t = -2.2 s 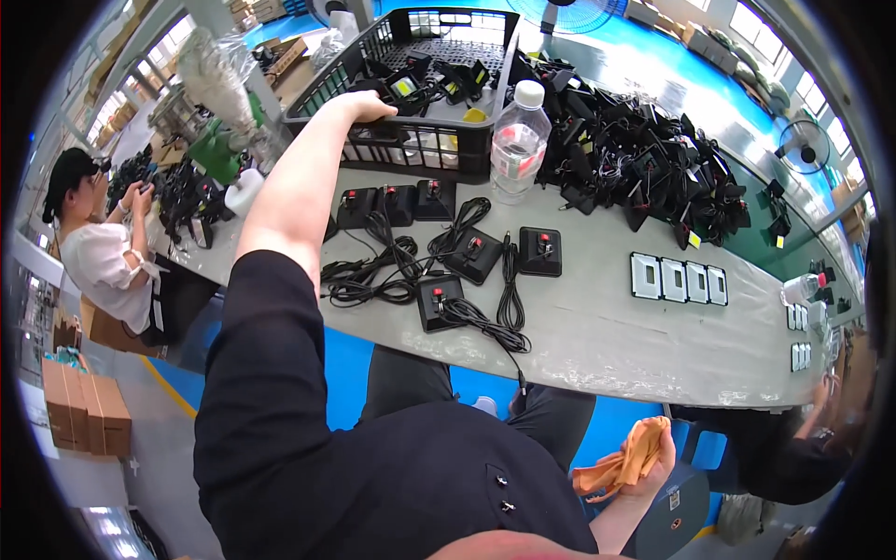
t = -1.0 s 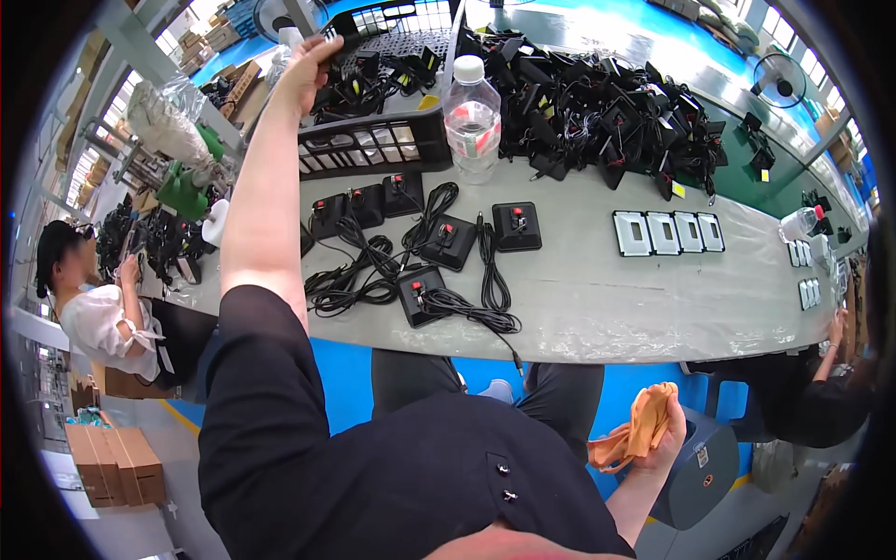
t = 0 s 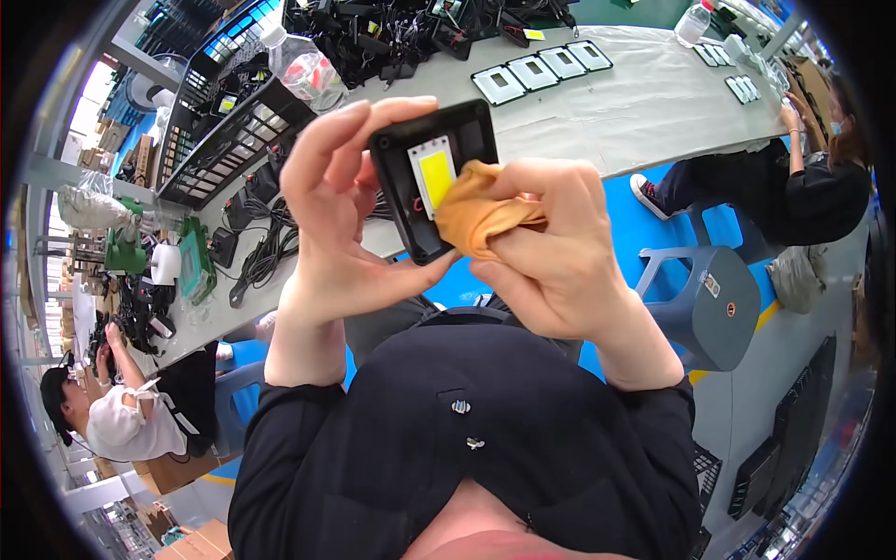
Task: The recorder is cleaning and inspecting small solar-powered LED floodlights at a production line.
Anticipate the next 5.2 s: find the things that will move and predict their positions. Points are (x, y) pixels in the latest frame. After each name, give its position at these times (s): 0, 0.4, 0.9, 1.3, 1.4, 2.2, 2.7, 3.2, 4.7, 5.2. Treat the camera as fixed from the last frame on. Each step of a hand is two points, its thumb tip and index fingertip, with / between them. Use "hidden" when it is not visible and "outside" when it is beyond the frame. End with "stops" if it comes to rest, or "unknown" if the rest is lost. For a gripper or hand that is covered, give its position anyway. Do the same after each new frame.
orange cleaning cloth: (483, 210) (497, 179) (478, 184) (467, 249) (454, 234) (469, 203) (477, 188) (468, 205) (540, 216) (609, 229)
black LED floodlight with cord: (434, 178) (441, 185) (429, 189) (469, 102) (488, 80) (494, 82) (499, 89) (483, 107) (374, 121) (374, 121)
left hand: (468, 250)/(356, 93) (471, 255)/(366, 97) (471, 277)/(366, 104) (530, 167)/(479, 24) (538, 138)/(501, 20) (505, 101)/(479, 69) (499, 109)/(492, 75) (490, 121)/(483, 91) (387, 269)/(395, 213) (239, 75)/(235, 50)
right hand: (479, 258)/(487, 235) (476, 242)/(485, 219) (476, 228)/(483, 207) (469, 221)/(440, 202) (456, 224)/(427, 200) unknown

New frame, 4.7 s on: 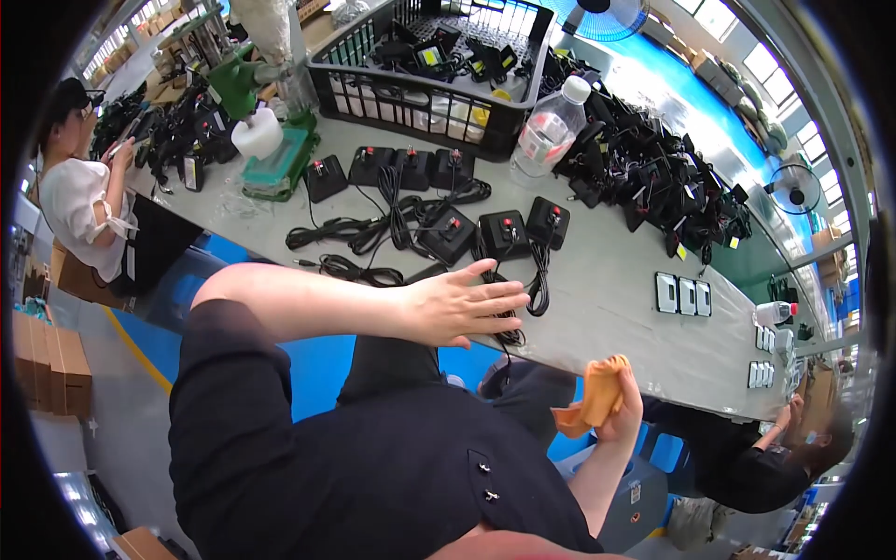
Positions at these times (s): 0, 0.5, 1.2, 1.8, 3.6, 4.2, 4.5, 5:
orange cleaning cloth: (598, 396) (628, 433) (628, 439) (627, 441) (615, 406) (632, 426) (631, 440) (622, 418)
black LED floodlight with cord: hidden hidden hidden (556, 59) (623, 387) (601, 404) (597, 391) (607, 403)
left hand: (474, 354)/(524, 325) (467, 52)/(483, 28) (464, 109)/(455, 96) (515, 19)/(534, 25) (640, 333)/(645, 365) (608, 328)/(631, 375) (614, 326)/(625, 365) (623, 336)/(636, 377)
right hand: (622, 370)/(611, 360) (656, 417)/(647, 408) (656, 422)/(650, 416) (653, 428)/(646, 411) (587, 434)/(607, 426) (613, 447)/(631, 431) (611, 457)/(625, 437) (596, 442)/(616, 427)

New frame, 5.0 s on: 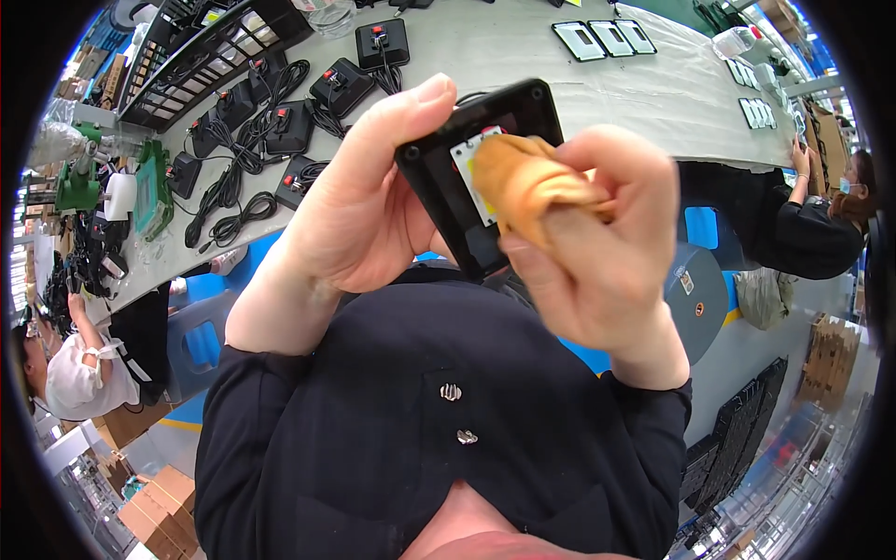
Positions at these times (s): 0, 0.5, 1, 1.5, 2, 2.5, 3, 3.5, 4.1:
orange cleaning cloth: (532, 188) (483, 208) (530, 194) (581, 213) (488, 226) (545, 149) (625, 169) (691, 250) (681, 256)
black LED floodlight with cord: (480, 176) (476, 157) (461, 167) (459, 175) (461, 157) (499, 59) (508, 39) (575, 23) (571, 45)
left hand: (415, 69)/(511, 115) (405, 83)/(496, 110) (387, 73)/(488, 103) (376, 80)/(487, 110) (359, 80)/(482, 118) (453, 126)/(407, 40) (535, 87)/outside (579, 44)/outside (574, 66)/(574, 25)
right hand: (511, 244)/(533, 205) (466, 267)/(475, 229) (501, 239)/(512, 207) (575, 243)/(569, 187) (495, 252)/(498, 240) (551, 74)/(539, 75) (661, 140)/(645, 119) (719, 247)/(716, 232) (703, 250)/(699, 237)

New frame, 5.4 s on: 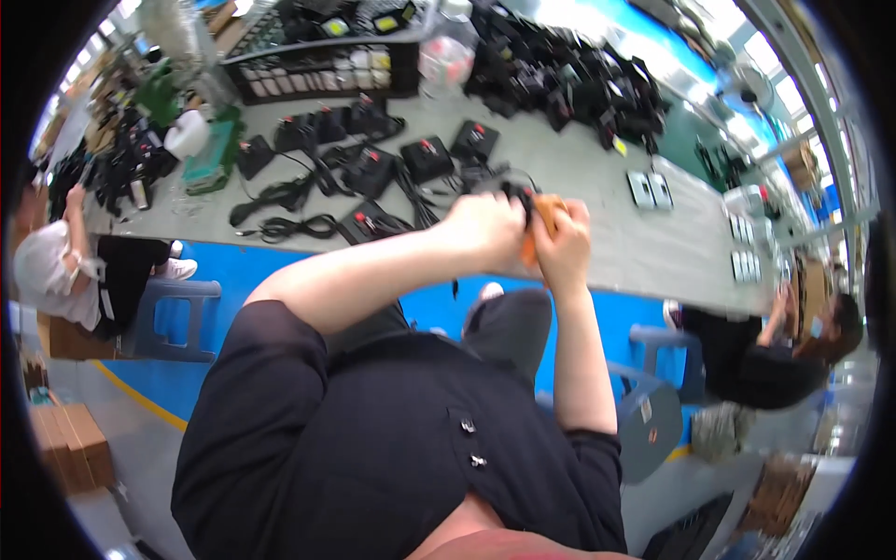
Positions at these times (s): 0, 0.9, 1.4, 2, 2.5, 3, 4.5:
orange cleaning cloth: (543, 224) (633, 364) (634, 350) (632, 363) (599, 231) (604, 313) (574, 305)
black LED floodlight with cord: hidden (382, 23) (346, 23) outside (594, 218) (608, 230) (589, 251)
left hand: (508, 237)/(506, 208) (383, 28)/(376, 30) (348, 23)/(344, 22) outside (573, 318)/(583, 121) (571, 285)/(600, 147) (550, 298)/(583, 189)
right hand: (541, 217)/(547, 210) (644, 346)/(644, 344) (642, 344)/(646, 339) (648, 347)/(650, 340) (576, 284)/(611, 256) (619, 354)/(629, 325) (561, 341)/(575, 322)

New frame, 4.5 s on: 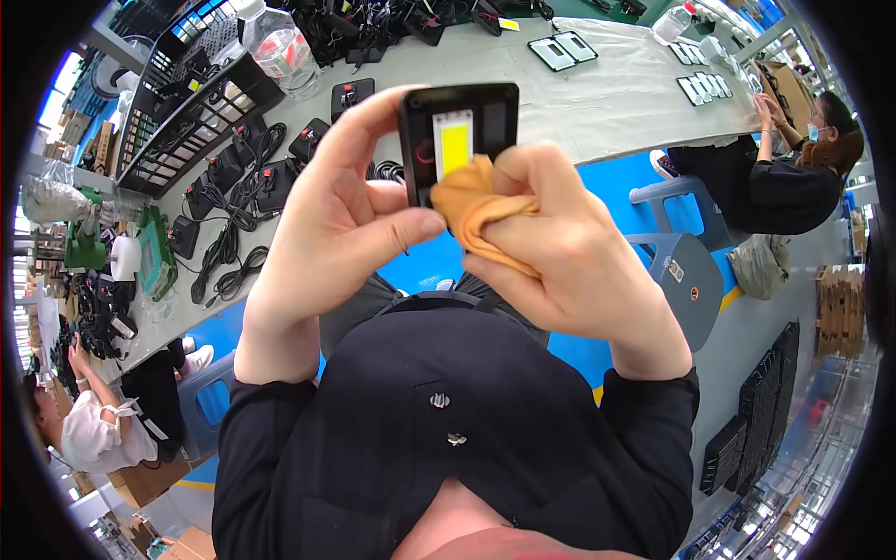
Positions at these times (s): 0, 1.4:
orange cleaning cloth: (482, 213) (637, 241)
black LED floodlight with cord: (458, 146) (647, 183)
left hand: (441, 221)/(414, 86) (555, 82)/(525, 27)
right hand: (488, 260)/(491, 231) (658, 191)/(653, 175)

